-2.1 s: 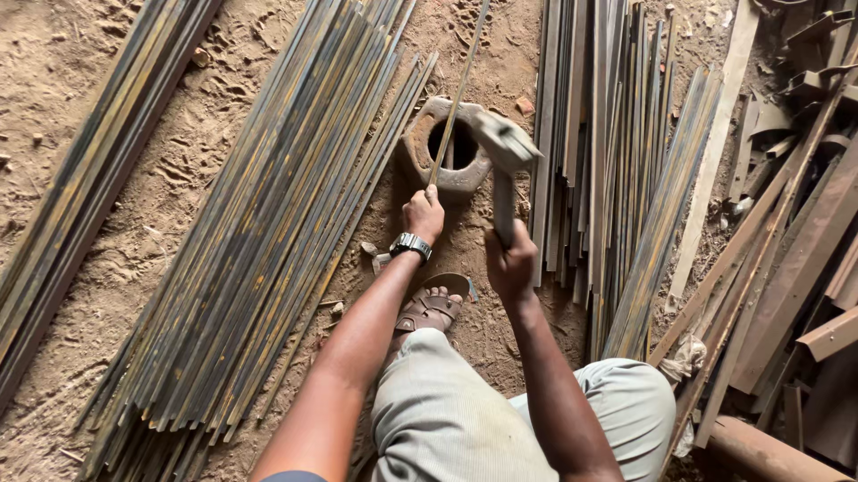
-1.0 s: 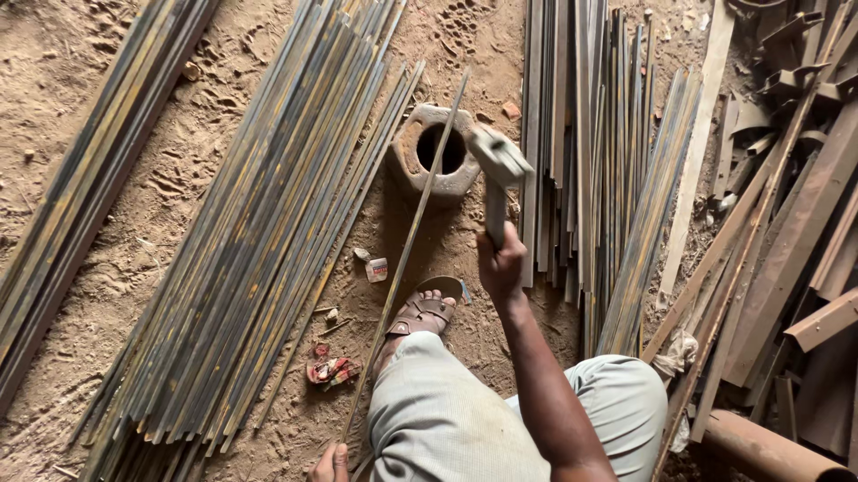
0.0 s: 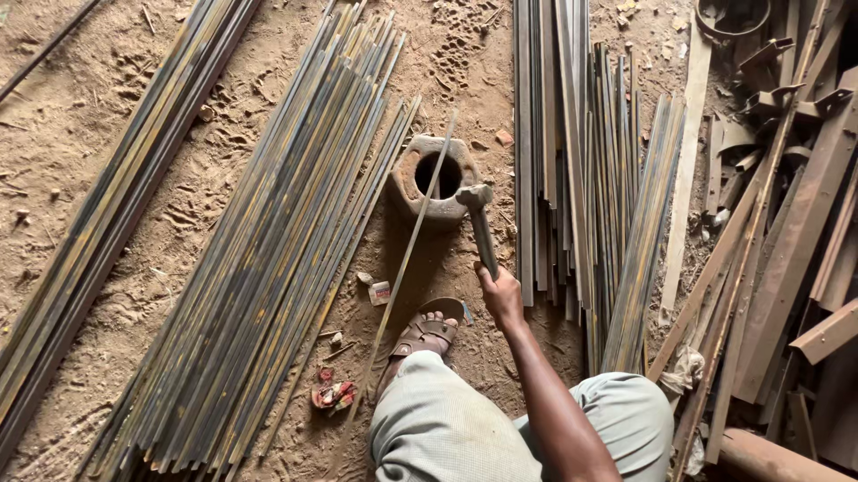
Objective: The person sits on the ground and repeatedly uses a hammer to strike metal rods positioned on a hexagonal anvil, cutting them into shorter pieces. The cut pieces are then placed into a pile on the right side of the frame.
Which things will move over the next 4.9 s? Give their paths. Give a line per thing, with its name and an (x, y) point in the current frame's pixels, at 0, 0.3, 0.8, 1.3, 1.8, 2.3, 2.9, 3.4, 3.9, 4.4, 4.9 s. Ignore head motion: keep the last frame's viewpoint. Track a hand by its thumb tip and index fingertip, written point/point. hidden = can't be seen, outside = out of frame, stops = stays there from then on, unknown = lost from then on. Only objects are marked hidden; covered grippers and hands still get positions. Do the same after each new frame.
hammer: (480, 225) (501, 177) (506, 132) (487, 126) (502, 231) (516, 271) (514, 278) (515, 280) (507, 277) (506, 266) (566, 220)
thin square metal rod: (399, 274) (390, 302) (394, 296) (396, 290) (398, 283) (402, 269) (291, 394) (306, 364) (352, 326) (391, 280) (397, 272)
right hand: (480, 262)/(482, 276) (503, 227)/(497, 245) (500, 175)/(494, 193) (485, 186)/(486, 201) (491, 265)/(493, 277) (491, 279)/(498, 289) (488, 278)/(494, 291) (491, 284)/(496, 294) (488, 284)/(494, 295) (487, 280)/(488, 291) (510, 237)/(534, 205)

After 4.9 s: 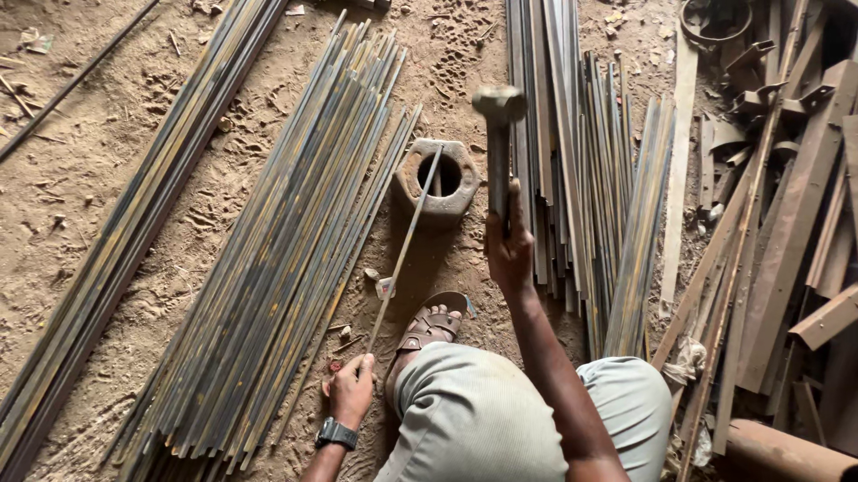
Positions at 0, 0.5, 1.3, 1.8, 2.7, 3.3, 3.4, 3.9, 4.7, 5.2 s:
hammer: (497, 154) (461, 147) (472, 131) (491, 236) (481, 265) (474, 284) stops
thin square metal rod: (399, 265) (399, 263) (410, 254) (381, 229) (420, 230) (475, 231) (475, 231) (475, 231) hidden hidden
thin square metal rod: hidden hidden hidden hidden hidden (631, 274) (636, 269) (658, 243) (522, 103) (457, 118)
left hand: (369, 357)/(373, 362) (371, 361)/(367, 359) (374, 349)/(383, 372) (349, 315)/(351, 329) (673, 410)/(691, 387) (543, 445)/(551, 405) (544, 436)/(554, 395) (555, 417)/(555, 373) (486, 217)/(486, 235) (448, 185)/(467, 206)
right hand: (493, 216)/(513, 185) (469, 199)/(482, 175) (473, 188)/(491, 156) (488, 274)/(509, 252) (620, 305)/(626, 305) (596, 356)/(621, 353) (596, 356)/(625, 355) (631, 344)/(637, 358) (537, 207)/(529, 214) (473, 176)/(461, 192)

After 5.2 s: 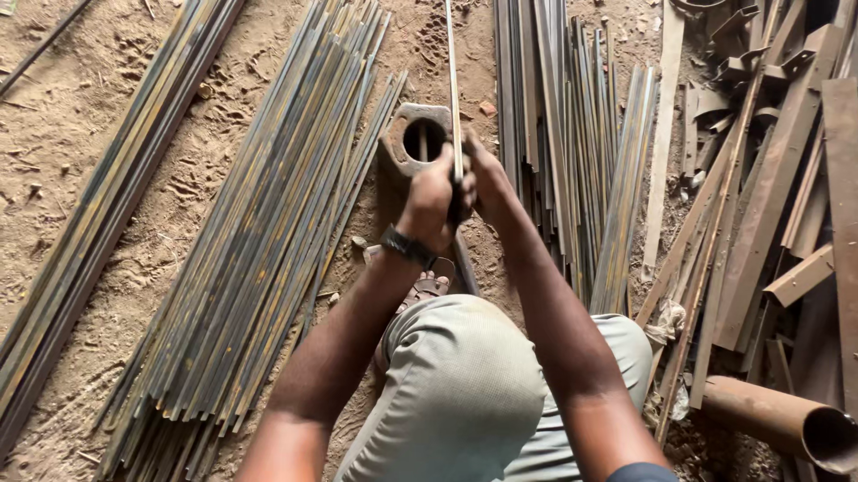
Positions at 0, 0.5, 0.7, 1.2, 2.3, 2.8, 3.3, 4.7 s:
hammer: (463, 257) (462, 243) (462, 241) (462, 243) (497, 181) (461, 175) (506, 189) (472, 218)
thin square metal rod: (453, 83) (466, 62) (466, 61) (458, 65) (434, 115) (439, 109) (419, 166) (447, 68)
left hand: (444, 149)/(463, 169) (452, 97)/(476, 114) (453, 103)/(481, 105) (450, 101)/(476, 93) (413, 228)/(419, 242) (416, 229)/(423, 243) (378, 313)/(386, 326) (436, 114)/(463, 111)
right hand: (468, 144)/(455, 162) (468, 299)/(481, 293) (465, 293)/(471, 291) (465, 274)/(463, 286) (485, 244)/(491, 253) (462, 224)/(470, 236) (490, 223)/(505, 220) (475, 248)/(486, 244)

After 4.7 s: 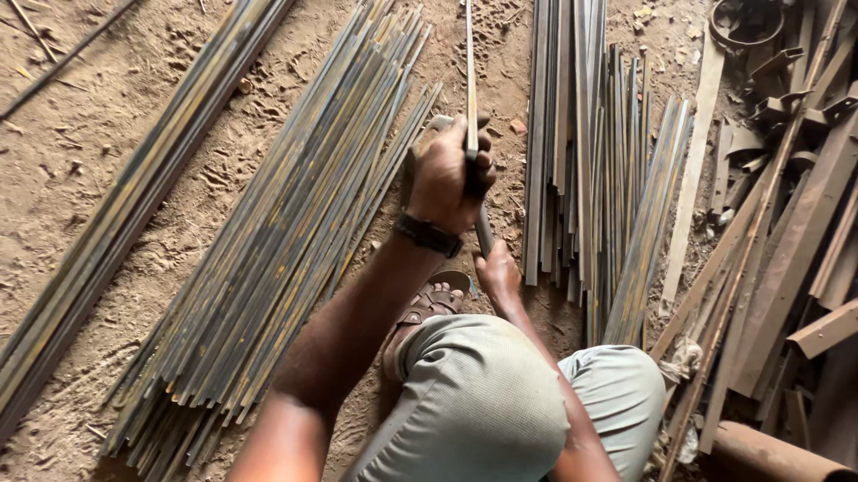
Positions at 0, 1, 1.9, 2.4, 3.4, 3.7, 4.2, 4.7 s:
hammer: (483, 228) (478, 210) (485, 197) (489, 250) (482, 211) (488, 205) (491, 168) (495, 193)
thin square metal rod: (471, 78) (440, 130) (446, 146) (495, 92) (474, 138) (458, 123) (467, 96) (465, 105)
left hand: (456, 123)/(483, 122) (412, 249)/(421, 265) (399, 288)/(412, 300) (475, 128)/(510, 129) (454, 202)/(469, 212) (428, 224)/(437, 240) (446, 177)/(450, 198) (447, 179)/(458, 190)
right hand: (482, 258)/(494, 255) (475, 258)/(484, 270) (489, 243)/(494, 248) (484, 259)/(491, 264) (476, 257)/(484, 266) (484, 248)/(490, 267) (486, 214)/(488, 223) (493, 229)/(493, 247)

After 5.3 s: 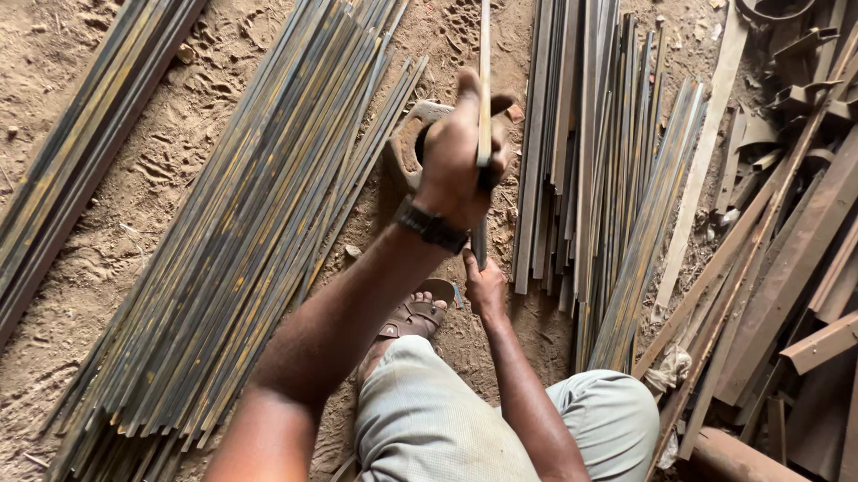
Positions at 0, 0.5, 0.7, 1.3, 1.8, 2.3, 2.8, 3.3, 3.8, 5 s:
hammer: (480, 238) (485, 209) (501, 197) (471, 159) (462, 166) (488, 222) (483, 260) (480, 228) (552, 237) (488, 206)
thin square metal rod: (484, 80) (448, 124) (433, 143) (420, 194) (399, 239) (433, 153) (495, 115) (440, 155) (437, 153) (422, 177)
left hand: (460, 91)/(496, 112) (413, 242)/(416, 264) (385, 283)/(392, 306) (351, 369)/(359, 388) (326, 418)/(333, 440) (371, 318)/(379, 339) (463, 157)/(513, 165) (422, 208)/(428, 228) (379, 300)/(387, 323) (356, 337)/(364, 353)
right hand: (469, 253)/(472, 271) (474, 255)/(478, 264) (492, 249)/(492, 258) (469, 216)/(470, 222) (469, 217)/(473, 223) (478, 264)/(487, 272) (470, 273)/(478, 273) (467, 263)/(477, 269) (496, 242)/(498, 243) (481, 246)/(490, 236)

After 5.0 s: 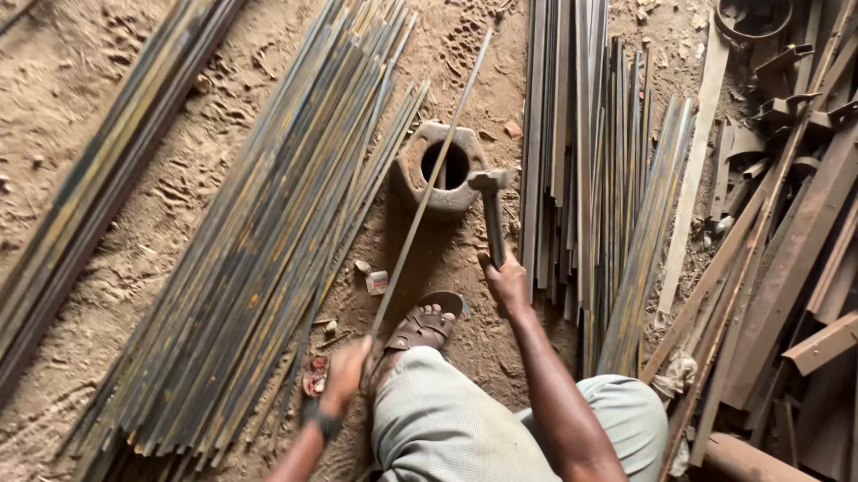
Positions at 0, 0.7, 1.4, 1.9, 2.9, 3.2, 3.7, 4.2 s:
hammer: (492, 214) (490, 221) (487, 228) (550, 213) (489, 252) (490, 254) (490, 262) (486, 230)
thin square metal rod: (429, 187) (506, 143) (444, 168) (409, 272) (495, 124) (506, 111) (506, 112) (470, 163)
left hand: (368, 341)/(376, 356) (481, 140)/(524, 141) (379, 307)/(384, 325) (340, 432)/(347, 453) (475, 133)/(510, 137) (484, 105)/(524, 110) (479, 98)/(522, 106) (457, 219)/(473, 230)
right hand: (486, 252)/(495, 242) (484, 276)/(489, 284) (483, 272)/(492, 271) (511, 225)/(508, 224) (481, 266)/(488, 271) (480, 259)/(486, 270) (477, 256)/(485, 270) (479, 261)/(482, 258)

